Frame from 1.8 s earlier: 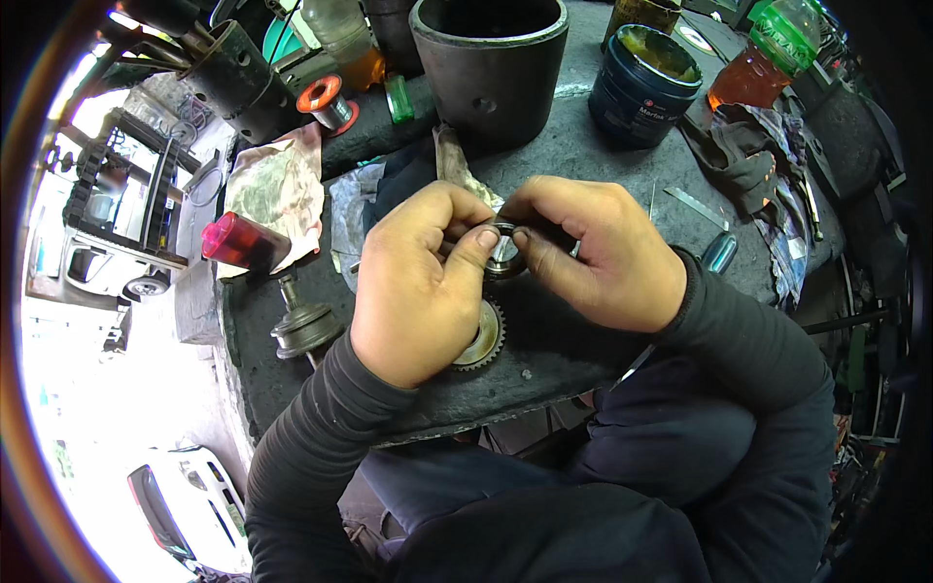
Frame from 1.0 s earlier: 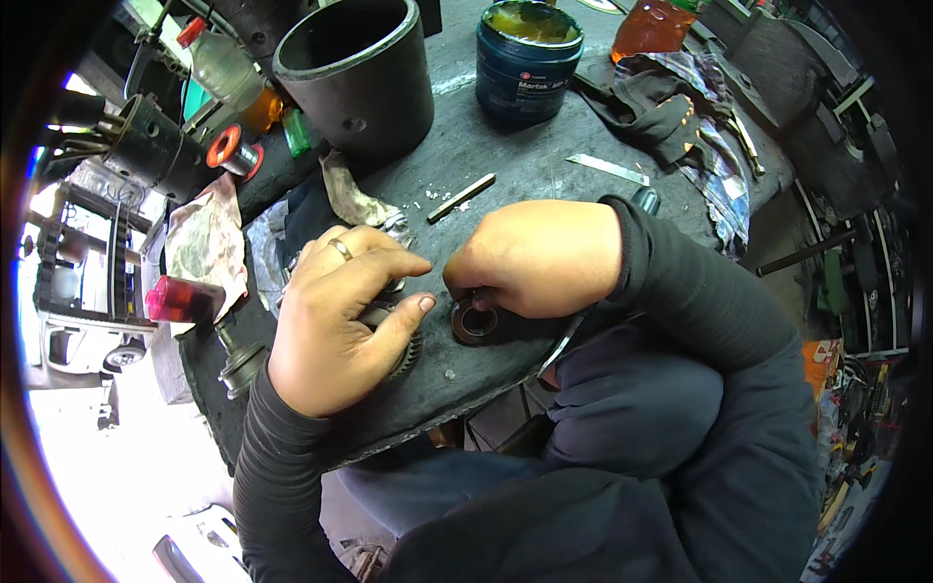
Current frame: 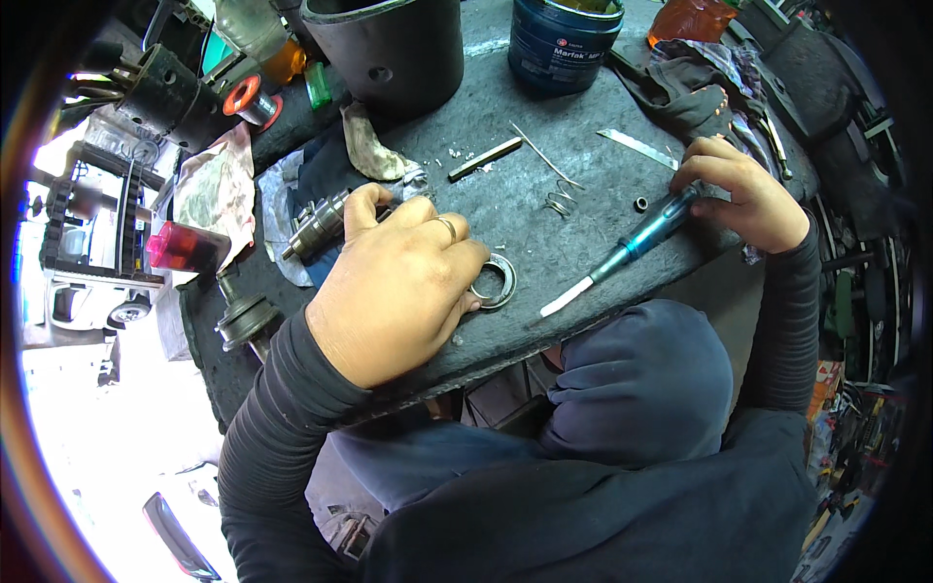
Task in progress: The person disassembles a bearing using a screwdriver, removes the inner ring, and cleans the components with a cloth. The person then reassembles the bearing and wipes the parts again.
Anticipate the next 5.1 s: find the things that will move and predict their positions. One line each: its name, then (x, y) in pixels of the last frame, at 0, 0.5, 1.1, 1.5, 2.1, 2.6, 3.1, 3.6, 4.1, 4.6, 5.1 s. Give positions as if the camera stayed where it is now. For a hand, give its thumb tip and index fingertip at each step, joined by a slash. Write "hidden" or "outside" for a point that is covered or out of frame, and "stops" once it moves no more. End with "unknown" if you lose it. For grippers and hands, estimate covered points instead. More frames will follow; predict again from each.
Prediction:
steel ball bearing: (491, 281) (495, 282) (497, 283) (505, 284) (519, 291) hidden hidden hidden hidden (510, 284) (500, 285)
blue-handled screwdriver: (630, 248) (677, 235) (622, 196) (605, 226) (577, 238) (591, 237) (569, 233) (585, 221) (551, 235) (522, 220) (574, 174)
left hand: (463, 300)/(478, 260) (466, 305)/(480, 262) (476, 303)/(481, 265) (483, 295)/(480, 259) (490, 293)/(489, 260) (486, 289)/(494, 258) (484, 291)/(491, 256) (490, 292)/(495, 256) (491, 296)/(495, 256) (482, 292)/(489, 254) (480, 290)/(484, 262)
right hand: (704, 218)/(678, 182) (772, 215)/(737, 160) (837, 130)/(705, 105) (870, 185)/(715, 133) (876, 210)/(684, 137) (877, 205)/(698, 132) (868, 181)/(653, 119) (873, 178)/(684, 112) (883, 222)/(626, 128) (846, 89)/(530, 95) (857, 88)/(615, 49)

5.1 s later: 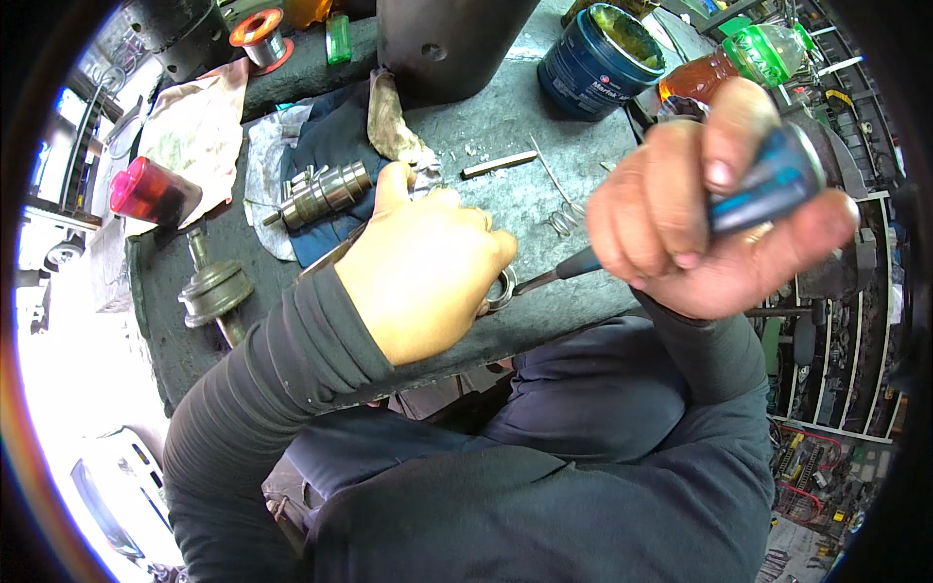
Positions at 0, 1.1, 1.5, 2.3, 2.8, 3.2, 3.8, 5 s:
blue-handled screwdriver: (656, 232) (679, 256) (673, 248) (677, 235) (676, 243) (672, 243) (681, 268) (661, 237)
left hand: (473, 290)/(482, 263) (476, 317)/(482, 273) (479, 306)/(488, 260) (480, 305)/(482, 272) (489, 310)/(485, 272) stops
right hand: (856, 243)/(739, 171) (842, 256)/(740, 224) (819, 256)/(741, 213) (848, 248)/(713, 166) (854, 244)/(727, 170) (856, 263)/(717, 171) (859, 300)/(689, 180) (862, 262)/(706, 180)

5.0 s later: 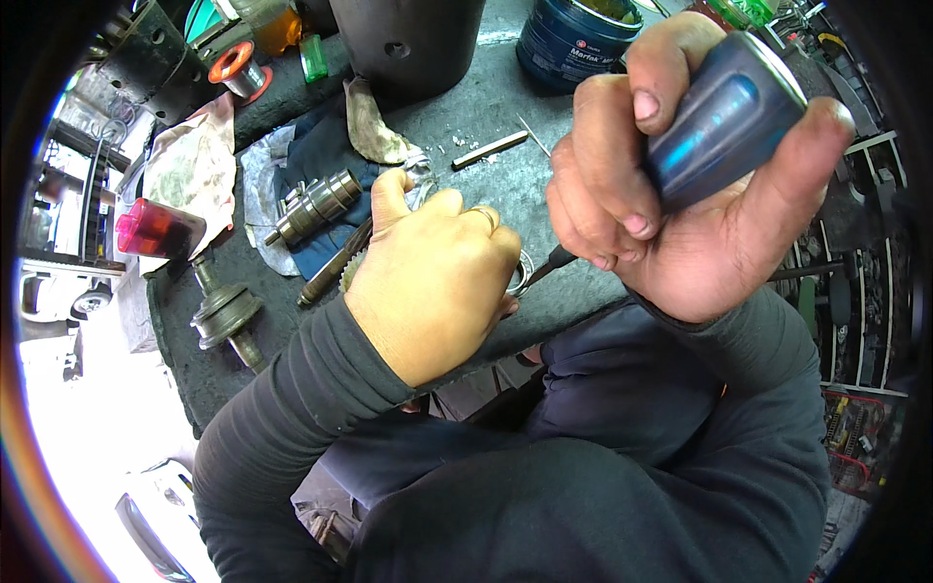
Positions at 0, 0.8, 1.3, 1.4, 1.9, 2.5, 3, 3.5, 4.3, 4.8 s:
blue-handled screwdriver: (649, 185) (677, 195) (652, 202) (661, 197) (659, 188) (631, 168) (679, 181) (681, 205) (668, 211) (671, 202)
right hand: (888, 181)/(677, 100) (890, 189)/(701, 104) unknown

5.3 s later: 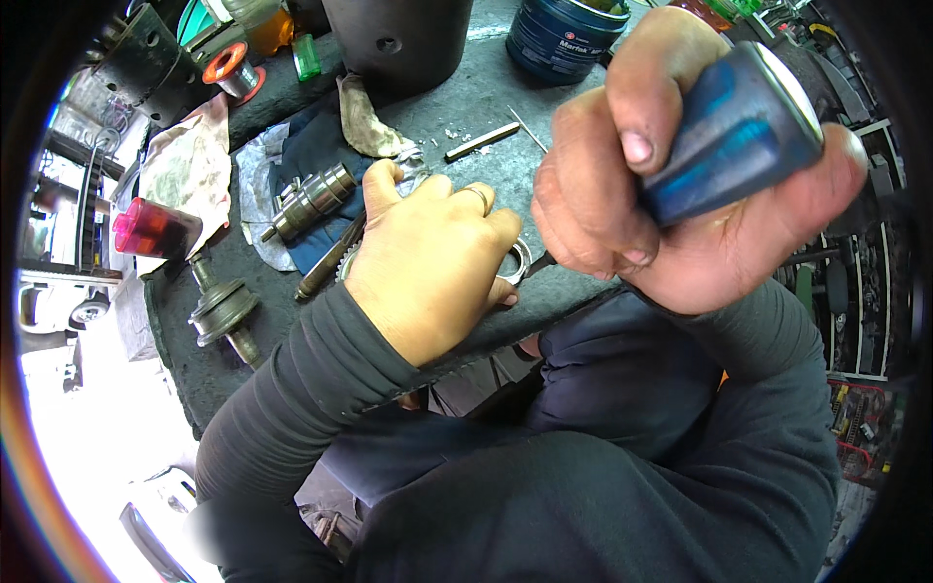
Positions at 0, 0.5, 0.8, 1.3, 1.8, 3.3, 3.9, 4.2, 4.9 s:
steel ball bearing: (510, 261) (506, 259) (494, 257) (504, 223) (471, 210) (508, 201) stops
blue-handled screwdriver: (649, 201) (755, 216) (764, 142) (629, 135) (660, 121) stops
thin dark bearing seal ring: hidden hidden hidden hidden hidden (451, 171) (475, 199) (471, 217) (461, 217)
left hand: (504, 284)/(497, 239) (500, 281)/(508, 230) (490, 290)/(484, 230) (493, 263)/(489, 189) (467, 248)/(461, 175) (413, 165)/(470, 158) (436, 189)/(439, 156) (439, 213)/(436, 197) (436, 214)/(424, 216)
right hand: (891, 192)/(671, 128) (839, 185)/(606, 174) (872, 126)/(732, 34) (596, 159)/(586, 117) (527, 175)/(504, 144) (519, 165)/(494, 134) (505, 182)/(502, 170) (499, 204)/(502, 177) (484, 219)/(502, 189)

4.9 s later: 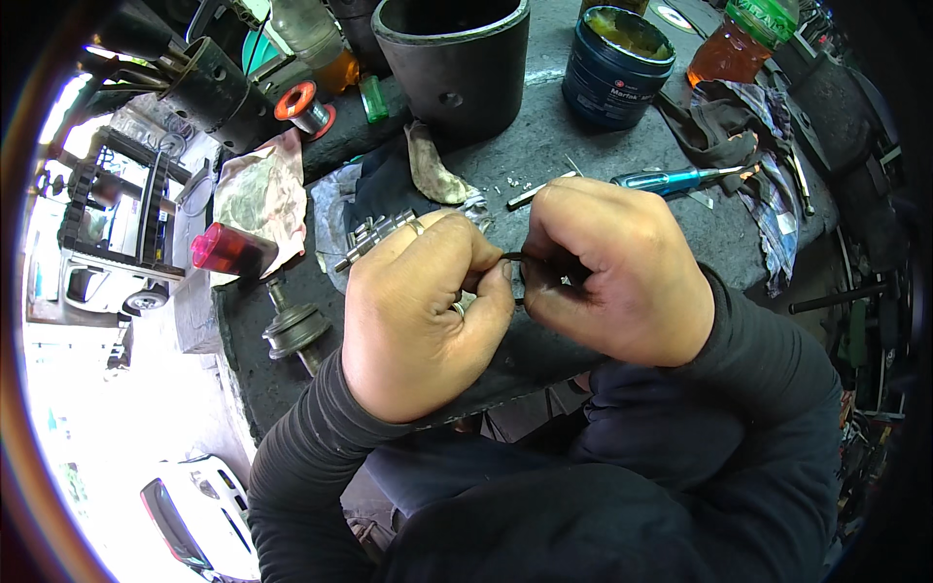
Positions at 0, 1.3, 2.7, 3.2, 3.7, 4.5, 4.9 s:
steel ball bearing: (553, 265) (553, 265) (538, 265) (538, 260) (526, 242) (513, 238) (511, 244)
thin dark bearing seal ring: (515, 273) (507, 245) (543, 268) hidden hidden hidden hidden
left hand: (493, 268)/(482, 271) (472, 241)/(479, 222) (482, 261)/(490, 226) (460, 232)/(467, 202) (514, 255)/(511, 220) (493, 257)/(502, 214) (492, 260)/(500, 225)
right hand: (535, 274)/(551, 249) (523, 246)/(530, 225) (579, 273)/(566, 250) (564, 287)/(517, 232) (558, 274)/(488, 167) (543, 223)/(524, 207) (544, 227)/(529, 211)

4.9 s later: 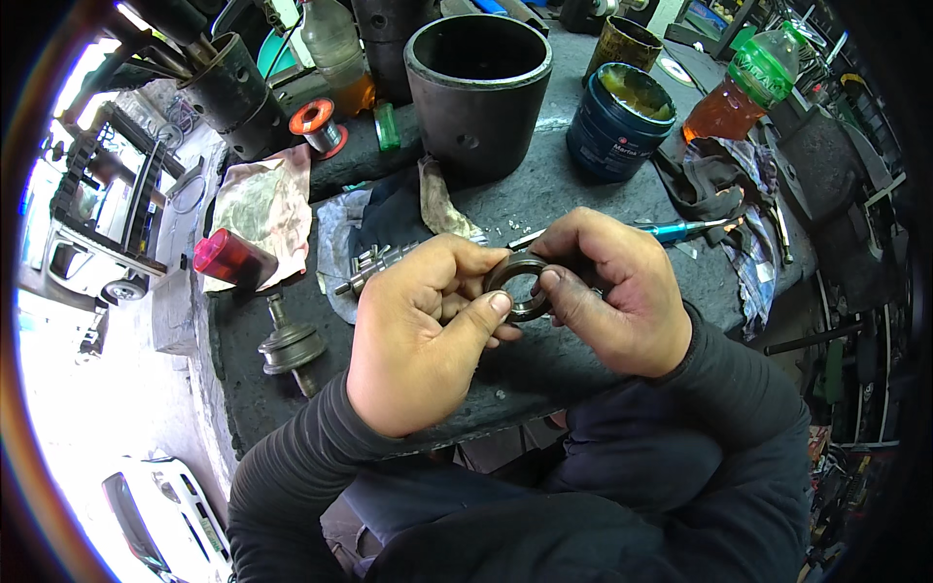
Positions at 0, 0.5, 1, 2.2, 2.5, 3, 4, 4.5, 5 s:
steel ball bearing: (520, 286) (525, 275) (502, 276) (510, 292) (505, 287) (509, 286) (509, 270) (507, 258) (512, 268)
left hand: (497, 298)/(507, 266) (505, 283)/(503, 259) (489, 277)/(488, 269) (492, 291)/(488, 286) (482, 280)/(476, 276) (494, 282)/(485, 281) (493, 278)/(480, 258) (495, 282)/(475, 259) (488, 274)/(484, 261)
right hand: (548, 271)/(536, 256) (549, 259)/(530, 250) (528, 259)/(509, 251) (526, 284)/(514, 261) (527, 271)/(511, 240) (537, 275)/(531, 254) (536, 260)/(548, 242) (541, 249)/(546, 231) (542, 257)/(547, 243)

